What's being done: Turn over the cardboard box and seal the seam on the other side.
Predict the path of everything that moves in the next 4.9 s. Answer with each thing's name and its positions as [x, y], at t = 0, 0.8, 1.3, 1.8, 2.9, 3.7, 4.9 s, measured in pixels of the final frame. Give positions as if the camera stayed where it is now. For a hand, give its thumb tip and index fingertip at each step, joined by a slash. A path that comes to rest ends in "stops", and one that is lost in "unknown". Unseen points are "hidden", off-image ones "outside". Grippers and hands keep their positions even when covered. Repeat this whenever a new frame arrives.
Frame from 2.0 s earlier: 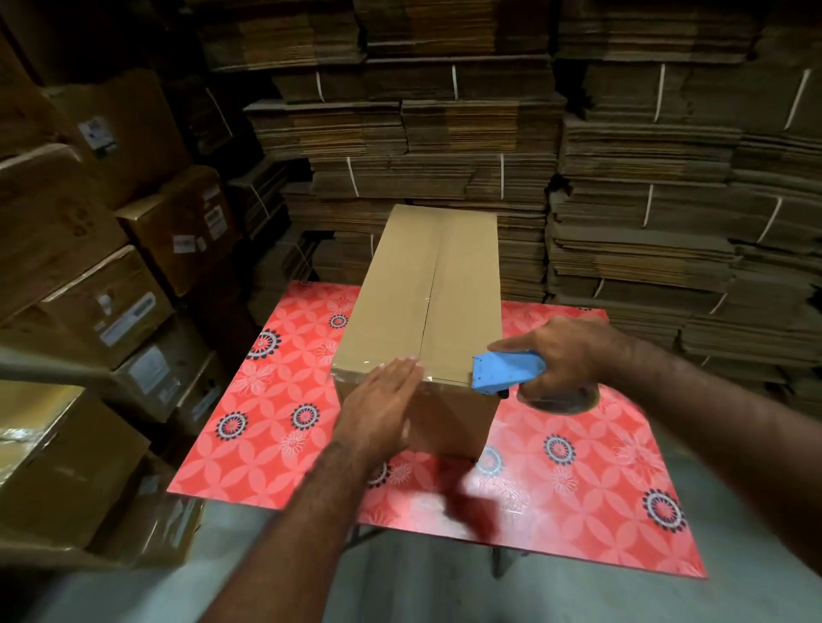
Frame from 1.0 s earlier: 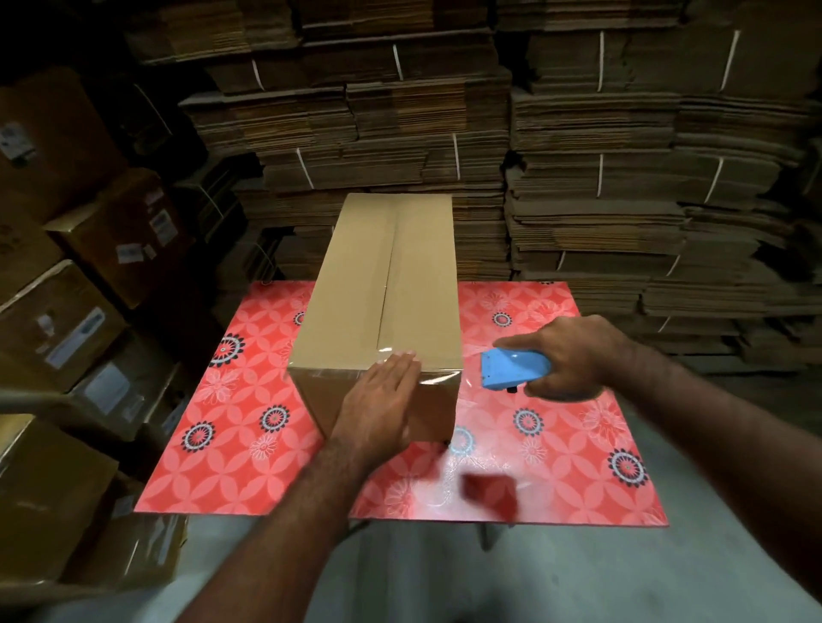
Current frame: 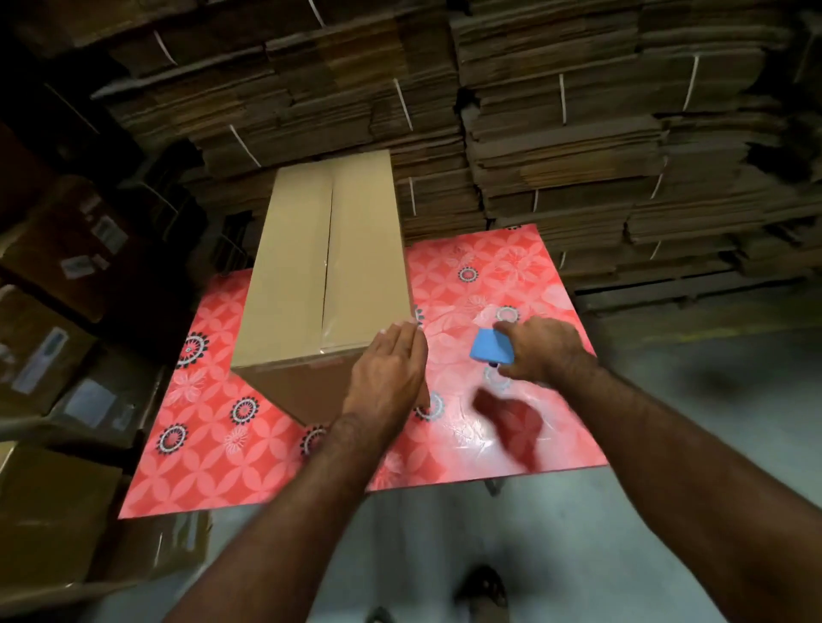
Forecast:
blue tape dispenser: [501, 348] [523, 383] [523, 390] stops
left hand: [405, 372]/[408, 348] [397, 381]/[419, 325] [354, 395]/[363, 330] [232, 362]/[244, 326] [226, 364]/[224, 366] [176, 366]/[224, 350] [227, 399]/[224, 344]
right hand: [499, 369]/[504, 330] [506, 409]/[520, 366] [409, 329]/[414, 305] [306, 329]/[327, 305] [252, 375]/[260, 342] [273, 386]/[253, 340] [256, 384]/[254, 343]

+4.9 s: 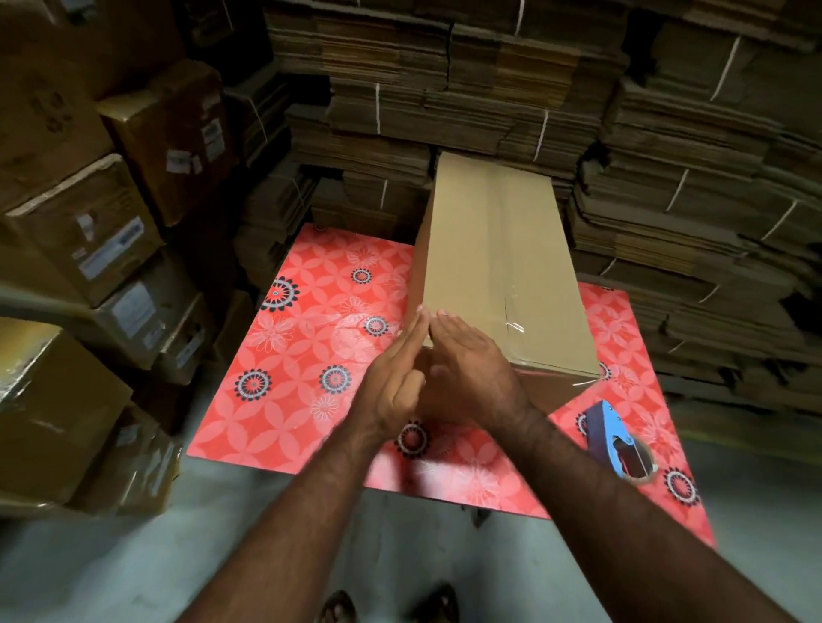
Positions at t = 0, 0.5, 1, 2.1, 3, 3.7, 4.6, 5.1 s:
left hand: [415, 375]/[423, 317] [436, 351]/[445, 321] [437, 358]/[443, 320] [460, 353]/[470, 312] [464, 394]/[492, 334] [507, 357]/[509, 322] [562, 364]/[569, 351] [562, 363]/[568, 350]
right hand: [433, 368]/[433, 324] [461, 359]/[470, 328] [489, 364]/[497, 328] [525, 361]/[529, 330] [559, 389]/[560, 349] [555, 362]/[564, 334] [542, 400]/[604, 375] unknown

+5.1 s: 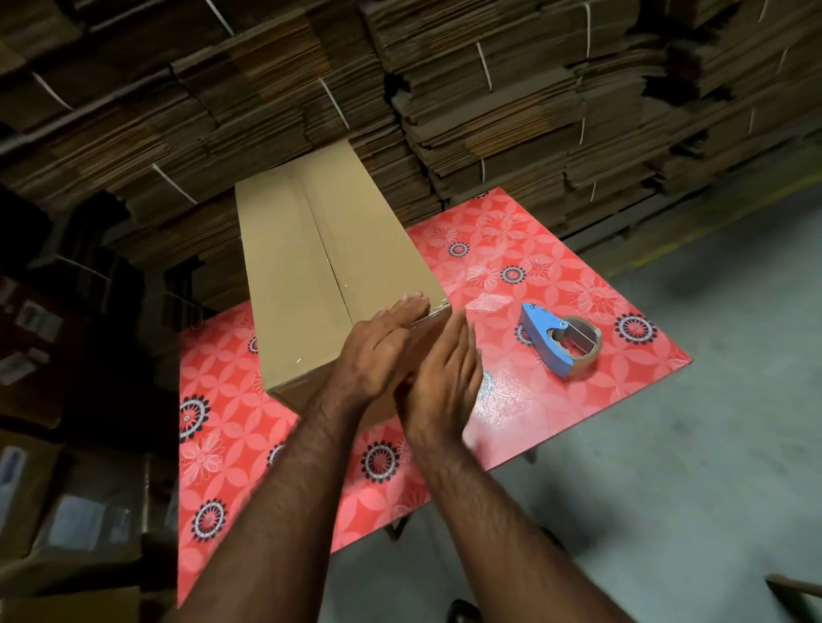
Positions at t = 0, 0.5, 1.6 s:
long brown cardboard box: [334, 280] [334, 280] [372, 307]
left hand: [405, 331]/[423, 304] [376, 325]/[377, 298] [335, 391]/[299, 366]

